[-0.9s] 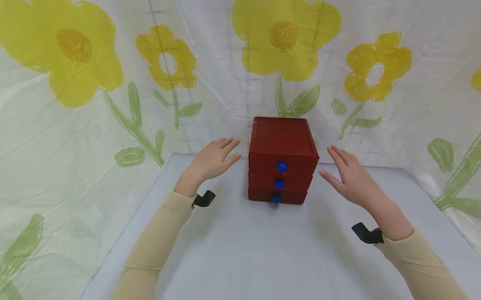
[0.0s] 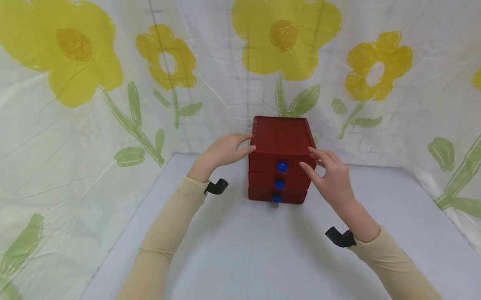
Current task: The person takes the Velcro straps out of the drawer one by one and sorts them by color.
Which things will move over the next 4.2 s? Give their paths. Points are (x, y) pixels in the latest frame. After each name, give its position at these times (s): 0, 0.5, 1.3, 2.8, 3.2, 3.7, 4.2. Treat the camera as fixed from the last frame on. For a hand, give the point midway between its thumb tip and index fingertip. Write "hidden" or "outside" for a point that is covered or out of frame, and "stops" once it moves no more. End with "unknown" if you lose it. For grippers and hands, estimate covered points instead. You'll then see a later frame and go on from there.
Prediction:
red drawer with blue knob: (283, 163) (283, 163) (283, 163) (283, 163) (283, 166) (283, 170) (284, 176)
right hand: (302, 159) (292, 164) (282, 170) (278, 169) (278, 173) (279, 179) (279, 186)

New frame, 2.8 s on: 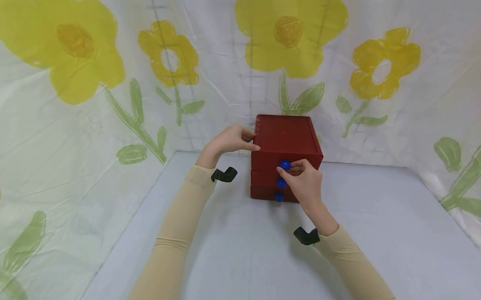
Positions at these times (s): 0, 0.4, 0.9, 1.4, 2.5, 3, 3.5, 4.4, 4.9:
red drawer with blue knob: (286, 163) (286, 166) (286, 170) (287, 175) (287, 181) (287, 184) stops
right hand: (281, 168) (281, 172) (282, 179) (282, 186) (282, 197) (281, 201) (283, 205) stops

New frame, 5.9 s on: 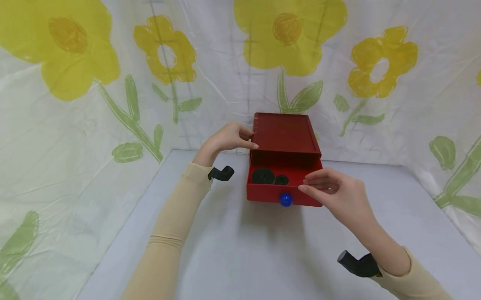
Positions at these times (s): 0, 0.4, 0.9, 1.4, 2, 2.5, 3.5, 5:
small black Velcro roll: (281, 180) (281, 180) (281, 180) (281, 180) (281, 180) (282, 180) (284, 175) (312, 165)
right hand: (301, 185) (298, 168) (289, 163) (282, 172) (280, 178) (280, 180) (280, 175) (307, 166)

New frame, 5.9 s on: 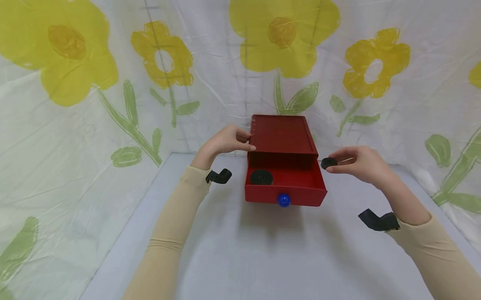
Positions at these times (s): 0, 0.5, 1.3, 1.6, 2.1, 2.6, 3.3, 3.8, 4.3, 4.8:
small black Velcro roll: (329, 163) (337, 169) (339, 177) (340, 180) (339, 184) (340, 188) (339, 192) stops
right hand: (325, 164) (332, 170) (336, 178) (337, 181) (336, 186) (338, 191) (338, 193) (337, 194) (337, 194) (340, 191)

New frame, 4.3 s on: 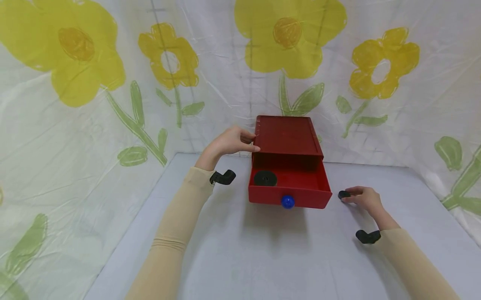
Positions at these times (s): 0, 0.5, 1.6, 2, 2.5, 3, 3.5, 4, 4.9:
right hand: (343, 196) (346, 193) (338, 168) (324, 162) (297, 160) (276, 164) (265, 172) (264, 177) (264, 179)

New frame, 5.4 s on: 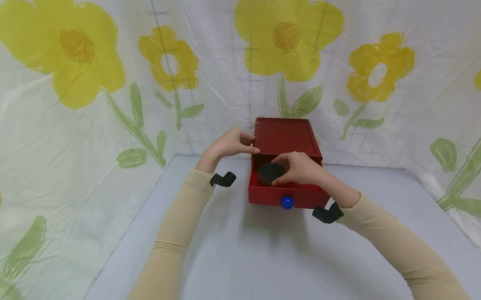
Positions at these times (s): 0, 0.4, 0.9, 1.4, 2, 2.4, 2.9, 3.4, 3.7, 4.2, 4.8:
large black Velcro roll: (271, 173) (278, 168) (289, 163) (302, 162) (320, 160) (333, 161) (346, 164) (355, 171) (360, 175) (366, 182) (368, 187)
right hand: (269, 173) (276, 169) (288, 165) (300, 163) (317, 160) (330, 161) (343, 165) (352, 171) (358, 176) (364, 183) (366, 188)

